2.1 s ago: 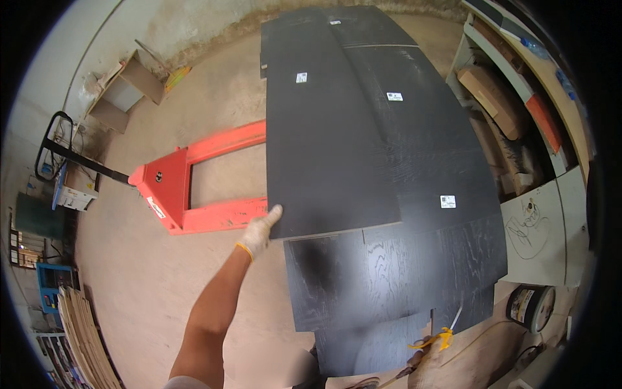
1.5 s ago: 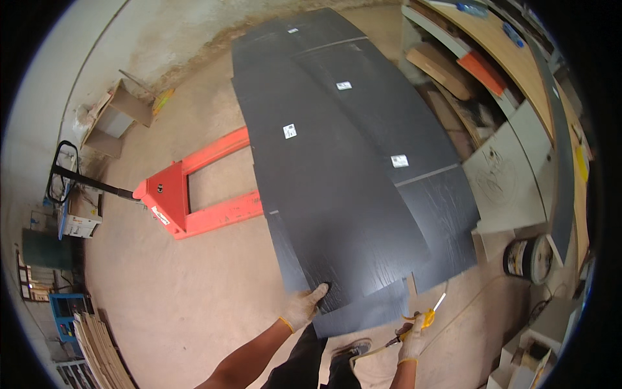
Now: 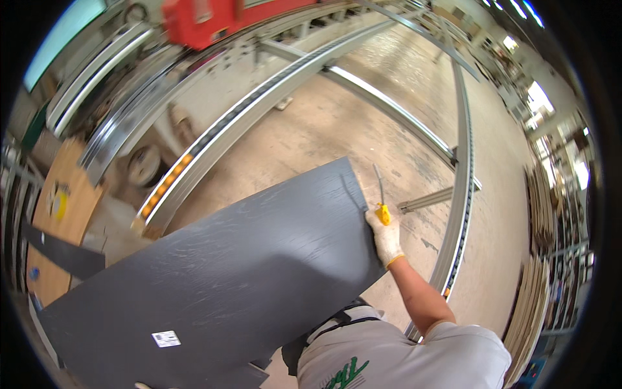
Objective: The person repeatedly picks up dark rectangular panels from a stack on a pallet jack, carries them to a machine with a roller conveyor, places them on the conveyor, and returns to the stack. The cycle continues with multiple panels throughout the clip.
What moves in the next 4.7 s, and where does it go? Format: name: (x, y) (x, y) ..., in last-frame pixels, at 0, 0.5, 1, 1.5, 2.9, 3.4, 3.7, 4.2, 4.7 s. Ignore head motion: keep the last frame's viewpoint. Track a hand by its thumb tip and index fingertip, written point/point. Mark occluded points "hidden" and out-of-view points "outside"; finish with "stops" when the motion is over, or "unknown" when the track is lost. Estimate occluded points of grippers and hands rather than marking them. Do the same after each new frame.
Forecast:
yellow air blow gun with hose: (384, 214) (425, 257) (435, 275) (446, 296) (469, 191) (402, 160) (341, 140) (260, 161) (227, 263)
long wide dark panel: (214, 287) (330, 196) (259, 193) (265, 178) (329, 93) (337, 59) (338, 48) hidden hidden
left hand: (138, 384)/(137, 373) (128, 216)/(148, 205) (165, 195)/(170, 201) (166, 148)/(160, 174) (240, 69)/(235, 90) (276, 49)/(273, 65) (257, 76)/(251, 92) (180, 319)/(193, 321) (284, 351)/(297, 350)
right hand: (372, 215)/(372, 216) (418, 251)/(414, 256) (440, 284)/(443, 284) (433, 284)/(438, 286) (455, 181)/(461, 187) (454, 207)/(454, 213) (336, 144)/(338, 149) (262, 170)/(267, 166) (227, 265)/(231, 257)

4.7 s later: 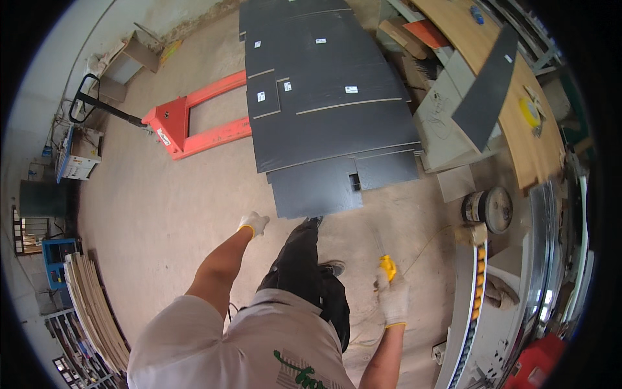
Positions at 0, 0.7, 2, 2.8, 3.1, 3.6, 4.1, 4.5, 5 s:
yellow air blow gun with hose: (388, 266) (391, 214) (383, 181) (386, 308) (417, 357) (438, 381) (408, 381) (424, 371) outside
medium dark rectangular panel: (345, 92) (342, 89) (357, 134) (367, 158) (462, 246) (509, 326) (491, 322) (502, 344) (486, 381)
left hand: (269, 216)/(262, 225) (308, 110)/(289, 118) (333, 168)/(315, 178) (289, 184)/(296, 171) (355, 233)/(362, 207) (473, 313)/(473, 305) (508, 301)/(492, 284) (508, 312)/(492, 302) (497, 354)/(485, 345)
right hand: (387, 268)/(389, 272) (383, 211)/(384, 215) (376, 177)/(381, 181) (376, 305)/(376, 307) (413, 352)/(417, 342) (443, 367)/(446, 367) (421, 371)/(414, 377) (433, 360)/(430, 372) outside

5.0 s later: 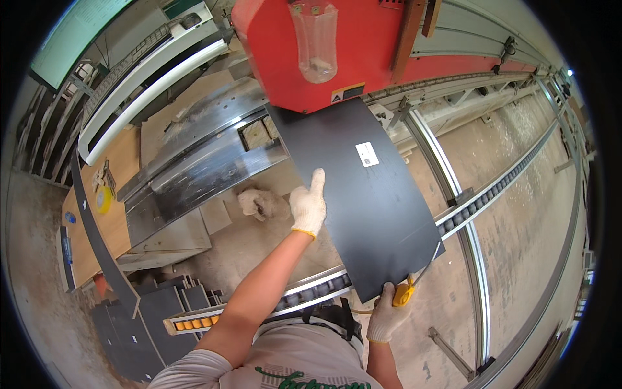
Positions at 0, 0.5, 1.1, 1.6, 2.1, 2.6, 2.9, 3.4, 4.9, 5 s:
yellow air blow gun with hose: (403, 293) (462, 243) (350, 317) (220, 327) (215, 365) (194, 361) (179, 363) (201, 362) (300, 205) (305, 202)
medium dark rectangular panel: (362, 185) (423, 164) hidden hidden hidden hidden hidden hidden hidden hidden
small dark panel: (181, 383) (181, 383) (181, 383) (181, 383) (184, 380) (184, 382) (185, 383) outside (238, 176) (240, 175)
left hand: (322, 168)/(315, 198) (387, 138)/(374, 160) (213, 366)/(221, 374) (207, 382)/(216, 388) (188, 370)/(195, 379) (194, 377)/(206, 385) (194, 383)/outside outside (243, 199)/(256, 203) (247, 204)/(259, 212)
right hand: (388, 286)/(398, 278) (449, 239)/(458, 235) (342, 328)/(346, 314) (222, 336)/(225, 326) (218, 370)/(219, 367) (195, 367)/(202, 362) (182, 368)/(189, 366) (201, 366)/(205, 362) (295, 202)/(293, 209) (297, 200)/(297, 206)

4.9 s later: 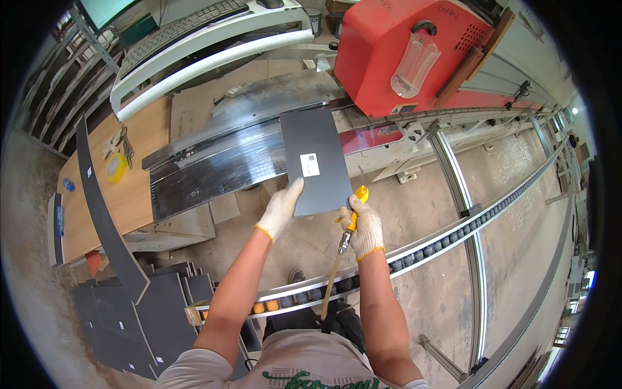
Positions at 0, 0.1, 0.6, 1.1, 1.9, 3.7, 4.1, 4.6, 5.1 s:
yellow air blow gun with hose: (360, 197) (364, 195) (394, 179) (435, 166) (458, 253) (195, 368) (194, 383) outside (208, 384)
small dark panel: (314, 160) (316, 160) (353, 148) (408, 142) (474, 135) hidden hidden hidden hidden
narrow dark panel: (148, 376) (148, 376) (148, 376) (148, 376) (148, 376) (148, 376) (138, 371) (133, 380) (121, 380)
left hand: (304, 184)/(308, 191) (309, 189)/(309, 201) (340, 176)/(339, 193) (395, 154)/(396, 170) (438, 174)/(426, 189) (165, 374)/(163, 377) (168, 377)/(164, 376) (150, 383)/(151, 377) outside/(141, 386)
right hand: (356, 194)/(351, 200) (358, 193)/(354, 198) (389, 178)/(384, 181) (432, 163)/(427, 168) (457, 254)/(452, 247) (194, 373)/(199, 366) (195, 388)/(197, 382) outside (204, 386)/(211, 385)

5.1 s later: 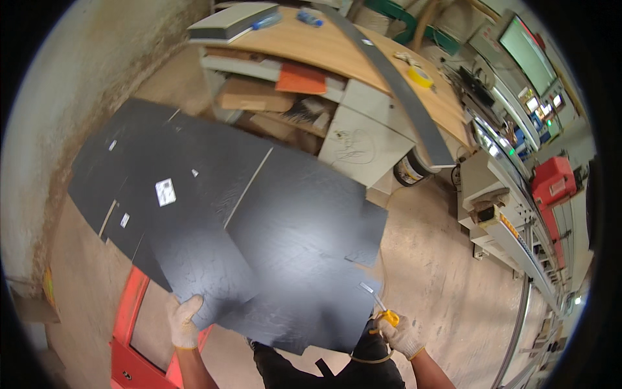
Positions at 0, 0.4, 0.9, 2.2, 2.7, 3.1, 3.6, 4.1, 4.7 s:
yellow air blow gun with hose: (390, 318) (424, 294) (445, 283) (283, 163) (271, 160) (283, 186) (345, 262) (331, 233) (456, 296)
narrow dark panel: (185, 238) (400, 94) (406, 95) hidden hidden hidden hidden hidden (407, 94)
large square dark panel: (214, 170) (214, 170) (214, 170) (214, 170) (181, 209) (185, 218) (229, 274) (220, 273) (346, 303)
left hand: (199, 299)/(198, 281) (388, 124)/(383, 123) (398, 105)/(382, 118) (213, 267)/(192, 261) (173, 275)/(172, 290) (174, 286)/(174, 304) (207, 349)/(217, 364) (205, 361)/(215, 373) outside
right hand: (377, 322)/(377, 325) (419, 299)/(413, 299) (438, 287)/(431, 287) (277, 167)/(283, 171) (275, 169)/(276, 155) (287, 196)/(290, 185) (344, 273)/(348, 261) (326, 238)/(332, 242) (445, 298)/(443, 293)

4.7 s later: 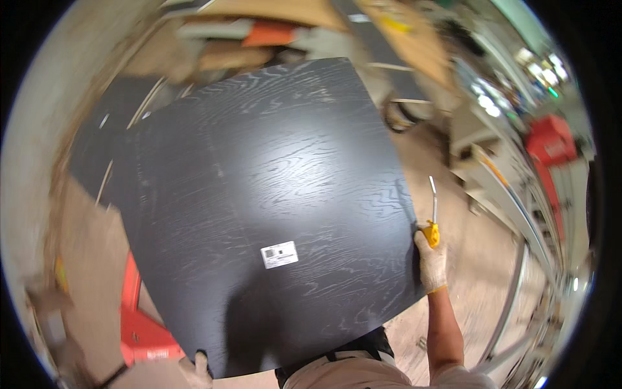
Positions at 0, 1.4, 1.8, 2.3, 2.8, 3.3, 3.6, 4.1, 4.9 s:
yellow air blow gun with hose: (431, 233) (482, 265) (479, 225) (489, 238) (511, 244) (524, 248) (526, 250) (481, 231) (370, 224)
large square dark panel: (272, 209) (482, 175) (485, 157) (495, 167) (518, 184) (534, 197) (537, 204) hidden hidden
large dark wood-grain panel: (212, 152) (212, 152) (212, 152) (212, 152) (212, 152) (212, 152) (212, 152) (212, 152) (249, 195)
left hand: (201, 353)/(192, 345) (448, 102)/(423, 108) (461, 108)/(433, 104) (477, 114)/(453, 115) (502, 139)/(485, 143) (519, 158)/(505, 160) (521, 224)/(517, 219) (340, 290)/(335, 305) (259, 277)/(271, 290)
right hand: (418, 233)/(417, 229) (477, 253)/(473, 257) (475, 210)/(471, 213) (488, 220)/(480, 227) (510, 231)/(506, 236) (522, 237)/(519, 238) (523, 240)/(519, 242) (480, 232)/(477, 228) (362, 231)/(364, 233)

